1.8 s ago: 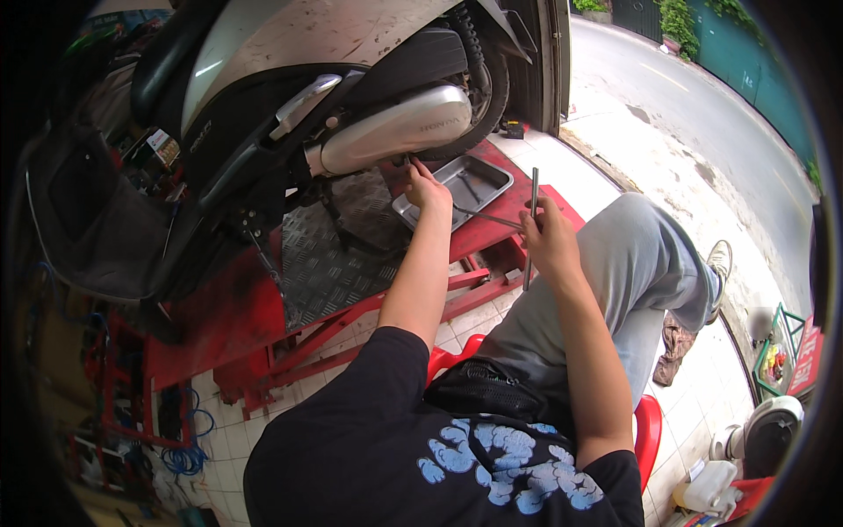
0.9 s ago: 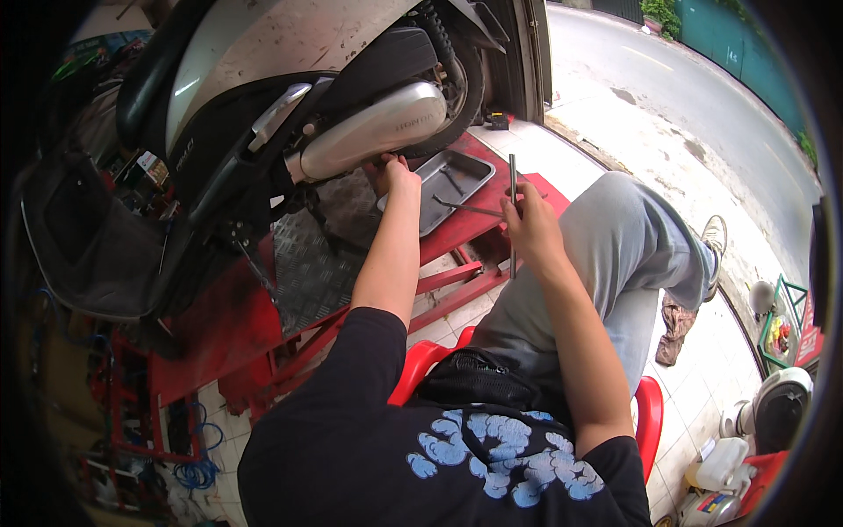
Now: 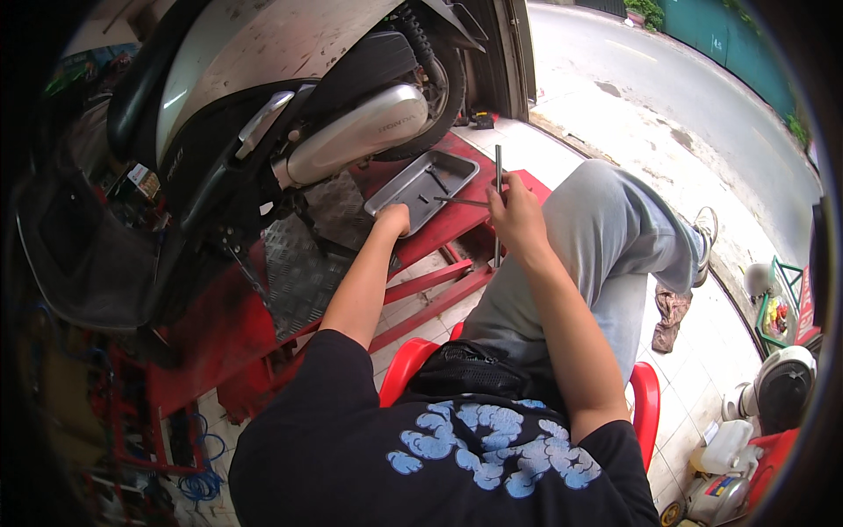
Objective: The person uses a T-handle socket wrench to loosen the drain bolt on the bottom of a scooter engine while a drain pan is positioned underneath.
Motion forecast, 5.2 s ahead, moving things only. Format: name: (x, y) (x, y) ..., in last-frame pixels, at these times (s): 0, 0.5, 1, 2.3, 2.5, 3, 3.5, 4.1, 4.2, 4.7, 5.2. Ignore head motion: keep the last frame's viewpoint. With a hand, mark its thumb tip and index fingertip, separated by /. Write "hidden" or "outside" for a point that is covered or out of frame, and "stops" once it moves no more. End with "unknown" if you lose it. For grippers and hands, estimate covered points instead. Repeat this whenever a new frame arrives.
left hand: (402, 229)/(403, 223) (404, 231)/(404, 226) (344, 181)/(343, 179) (277, 153)/(280, 150) (278, 154)/(279, 150) (276, 156)/(277, 153) (281, 157)/(282, 163) (370, 176)/(366, 174) (399, 194)/(397, 189) (421, 201)/(421, 197) (407, 209)/(406, 201)

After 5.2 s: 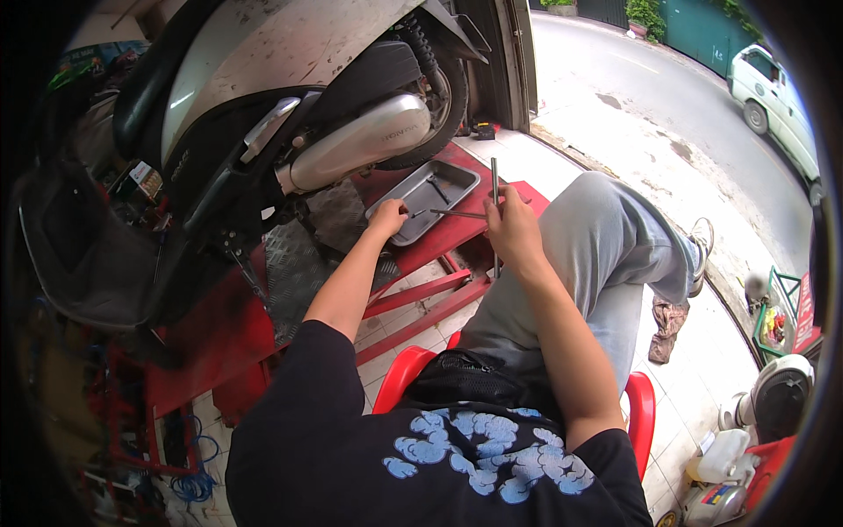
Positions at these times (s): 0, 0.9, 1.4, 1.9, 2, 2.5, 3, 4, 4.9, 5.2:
short dark bolt: (416, 213) (370, 179) (302, 138) hidden hidden hidden hidden hidden hidden hidden
left hand: (407, 218)/(405, 210) (377, 180)/(374, 177) (311, 138)/(308, 137) (313, 133)/(304, 137) (329, 136)/(321, 141) (406, 241)/(407, 234) (408, 226)/(405, 219) (357, 119)/(356, 114) stops

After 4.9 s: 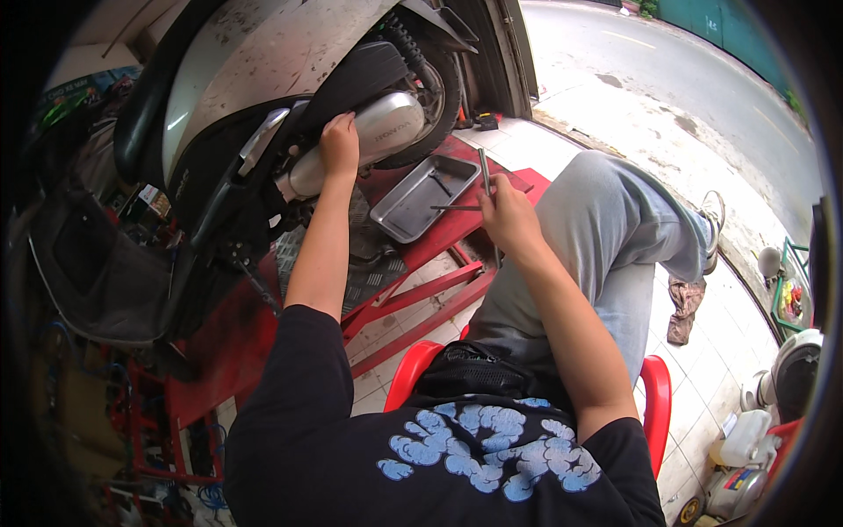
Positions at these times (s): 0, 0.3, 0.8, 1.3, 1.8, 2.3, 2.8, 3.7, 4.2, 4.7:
T-handle socket wrench: (477, 208) (477, 208) (476, 209) (476, 208) (476, 208) (478, 208) (480, 210) (497, 196) stops
long metal bolt: (440, 184) (440, 184) (440, 184) (440, 184) (440, 184) (440, 184) (440, 184) (440, 184) (419, 155) (422, 141)
left hand: (351, 121)/(353, 114) (347, 124)/(349, 118) (351, 121)/(351, 116) (351, 123)/(350, 115) (363, 125)/(348, 119) (388, 150)/(380, 143) (412, 241)/(414, 235) (440, 214)/(439, 209) (420, 157)/(424, 156) (419, 139)/(423, 139)
right hand: (483, 196)/(493, 186) (482, 196)/(491, 187) (481, 197)/(490, 187) (481, 196)/(491, 186) (481, 196)/(492, 187) (483, 198)/(492, 187) (484, 198)/(492, 190) (500, 181)/(508, 179) stops

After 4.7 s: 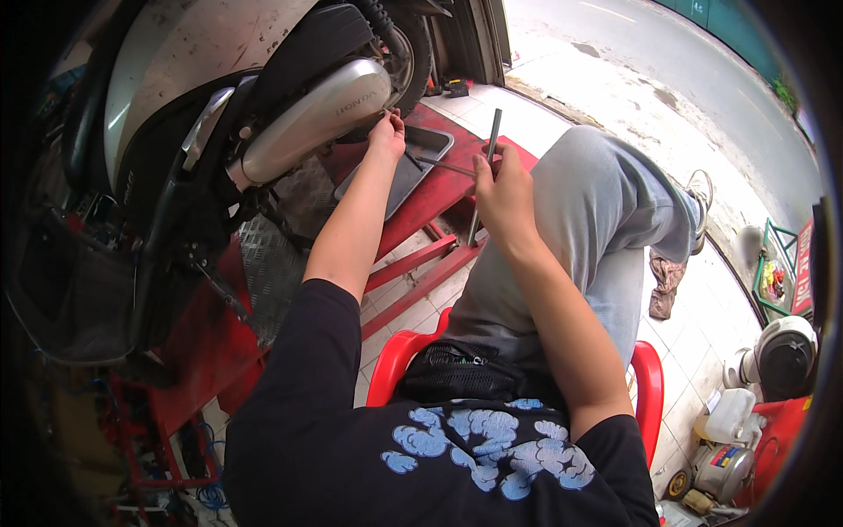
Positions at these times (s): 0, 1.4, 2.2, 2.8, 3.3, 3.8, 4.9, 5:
T-handle socket wrench: (472, 174) (469, 169) (263, 216) (248, 216) (252, 225) (237, 236) (242, 242) (233, 251)
left hand: (384, 109)/(388, 109) (362, 124)/(381, 121) (239, 174)/(255, 169) (228, 182)/(246, 162) (254, 183)/(276, 168) (239, 204)/(256, 187) (237, 221)/(252, 212) (235, 224)/(252, 215)
right hand: (478, 159)/(488, 152) (476, 153)/(485, 144) (244, 252)/(246, 215) (221, 261)/(214, 228) (228, 270)/(225, 244) (221, 278)/(224, 260) (223, 260)/(227, 227) (220, 252)/(190, 209)

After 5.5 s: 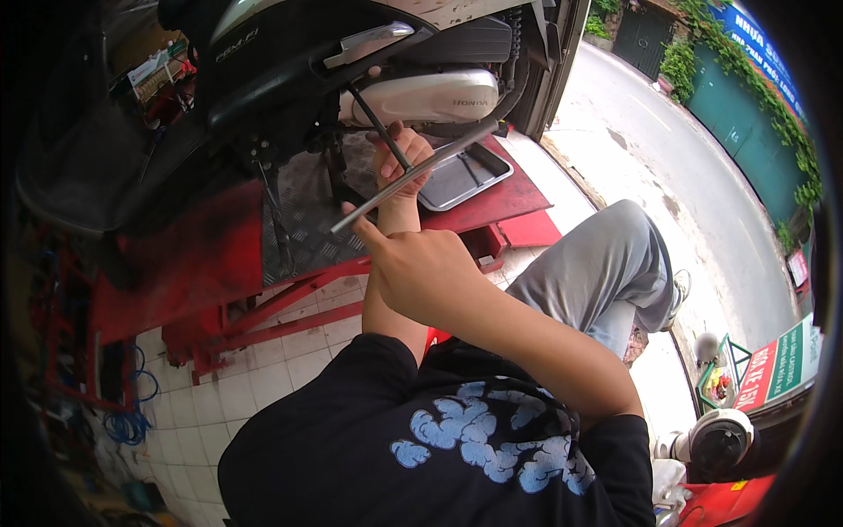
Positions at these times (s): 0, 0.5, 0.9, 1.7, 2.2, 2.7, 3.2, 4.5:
T-handle socket wrench: (402, 161) (392, 161) (383, 163) (392, 165) (394, 156) (383, 158) (381, 158) (389, 163)
left hand: (363, 133)/(393, 125) (356, 130)/(385, 116) (363, 125)/(380, 116) (365, 122)/(379, 108) (376, 134)/(393, 120) (364, 128)/(370, 109) (360, 123)/(374, 103) (350, 125)/(362, 107)
right hand: (390, 252)/(370, 208) (382, 250)/(356, 193) (383, 253)/(358, 193) (382, 247)/(416, 230) (341, 228)/(359, 179) (375, 262)/(359, 210) (377, 251)/(368, 178) (366, 268)/(341, 191)

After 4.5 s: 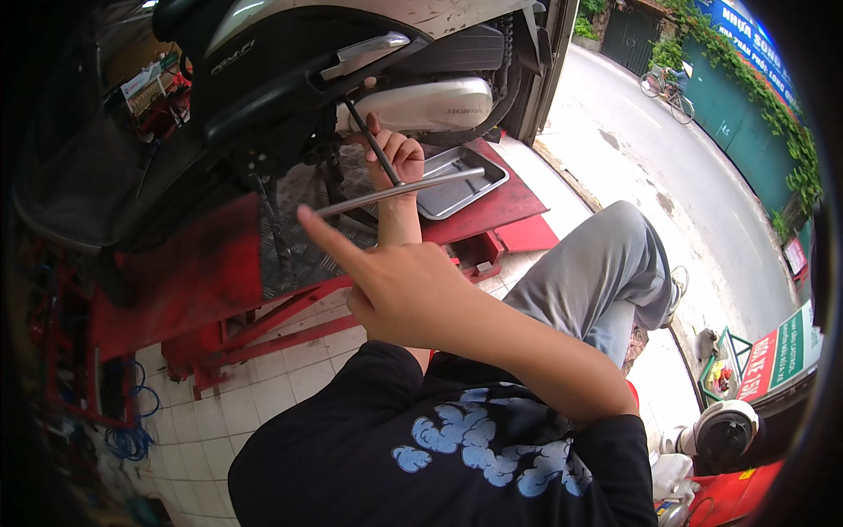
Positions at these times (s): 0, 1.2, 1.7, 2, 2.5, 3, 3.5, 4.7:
T-handle socket wrench: (391, 173) (376, 166) (349, 175) (366, 165) (364, 167) (367, 164) (366, 166) (381, 161)
left hand: (351, 135)/(362, 117) (361, 138)/(374, 128) (353, 144)/(355, 137) (355, 140)/(356, 124) (351, 138)/(348, 133) (357, 133)/(364, 119) (351, 147)/(364, 127) (359, 137)/(387, 135)
right hand: (373, 277)/(346, 201) (378, 182)/(392, 231) (423, 200)/(428, 159) (369, 278)/(352, 215) (366, 267)/(332, 210) (385, 194)/(422, 153) (358, 190)/(400, 176) (364, 197)/(376, 195)

